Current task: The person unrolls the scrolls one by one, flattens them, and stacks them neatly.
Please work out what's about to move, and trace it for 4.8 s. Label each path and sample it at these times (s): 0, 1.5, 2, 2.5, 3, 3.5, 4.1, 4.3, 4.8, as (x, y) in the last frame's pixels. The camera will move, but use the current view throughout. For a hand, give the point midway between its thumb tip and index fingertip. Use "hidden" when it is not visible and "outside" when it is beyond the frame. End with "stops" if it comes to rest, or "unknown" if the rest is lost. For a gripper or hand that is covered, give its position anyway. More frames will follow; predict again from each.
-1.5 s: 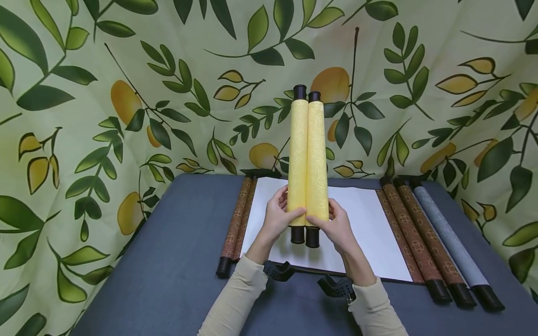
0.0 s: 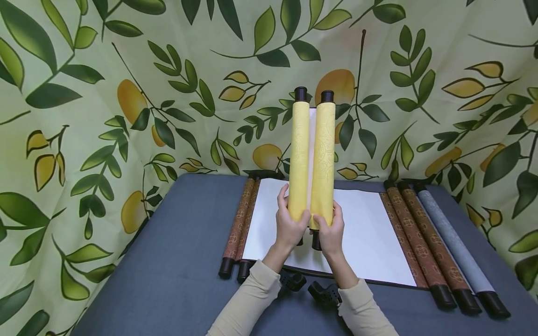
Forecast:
left hand: (300, 198) (301, 198) (298, 196) (295, 196) (298, 199) (297, 201) (293, 199) (290, 196) (287, 196)
right hand: (325, 208) (325, 206) (329, 207) (334, 207) (331, 208) (337, 207) (340, 206) (343, 207) (346, 207)

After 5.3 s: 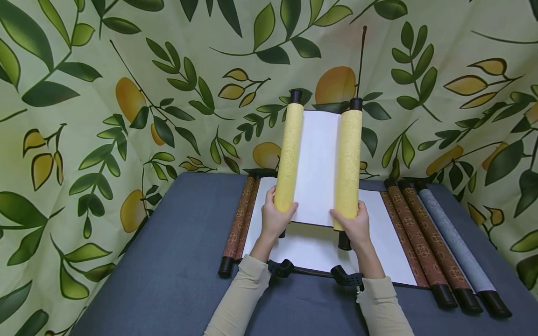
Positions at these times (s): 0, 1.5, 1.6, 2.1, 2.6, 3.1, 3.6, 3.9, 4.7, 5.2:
left hand: (291, 195) (281, 190) (282, 191) (279, 195) (277, 195) (274, 192) (274, 192) (272, 192) (269, 193) (267, 191)
right hand: (344, 207) (357, 204) (355, 204) (359, 207) (360, 207) (367, 205) (369, 204) (370, 208) (370, 207) (375, 212)

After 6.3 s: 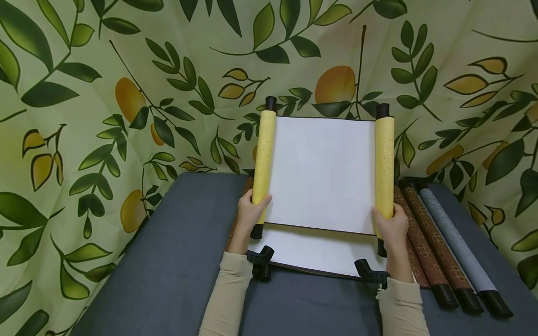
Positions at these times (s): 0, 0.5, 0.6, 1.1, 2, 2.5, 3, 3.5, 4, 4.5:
left hand: (268, 195) (262, 189) (262, 189) (262, 191) (258, 192) (257, 196) (251, 193) (256, 195) (249, 191) (247, 191)
right hand: (387, 208) (390, 207) (391, 207) (389, 208) (394, 210) (398, 208) (400, 209) stops

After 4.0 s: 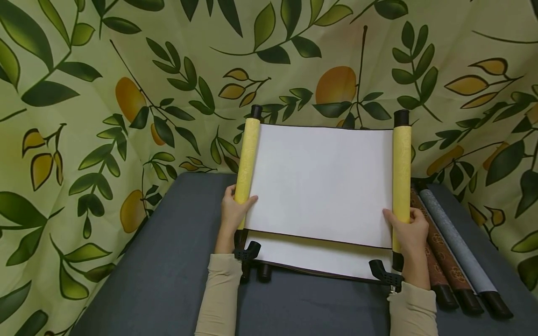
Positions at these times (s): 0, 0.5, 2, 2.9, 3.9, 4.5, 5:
yellow scroll with black ends: (322, 183) (322, 185) (322, 187) (322, 189) (323, 193) (322, 196) (319, 200)
left hand: (249, 192) (247, 192) (241, 194) (239, 194) (238, 193) (233, 192) (228, 192)
right hand: (401, 212) (404, 212) (407, 215) (409, 217) (419, 218) (424, 220) (427, 220)

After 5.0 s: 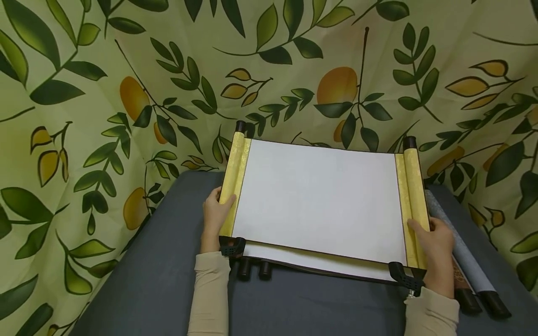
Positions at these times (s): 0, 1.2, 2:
yellow scroll with black ends: (319, 200) (304, 217) hidden
left hand: (229, 191) (218, 209) unknown
right hand: (427, 220) (405, 226) unknown

